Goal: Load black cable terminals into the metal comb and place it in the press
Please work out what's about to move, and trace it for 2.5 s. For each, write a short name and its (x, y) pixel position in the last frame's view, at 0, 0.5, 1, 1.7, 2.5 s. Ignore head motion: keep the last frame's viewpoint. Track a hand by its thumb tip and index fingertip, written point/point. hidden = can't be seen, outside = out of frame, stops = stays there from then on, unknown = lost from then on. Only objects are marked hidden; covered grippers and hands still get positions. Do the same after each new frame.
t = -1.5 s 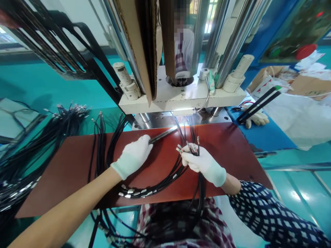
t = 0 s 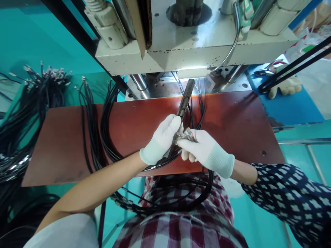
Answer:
bundle of black cables with metal terminals: (209, 185) (208, 184) (208, 182) (208, 178) (207, 178)
right hand: (177, 142)/(184, 148) (180, 141)/(184, 143) (182, 138)/(185, 147) (192, 138)/(182, 141) (188, 136)/(188, 135)

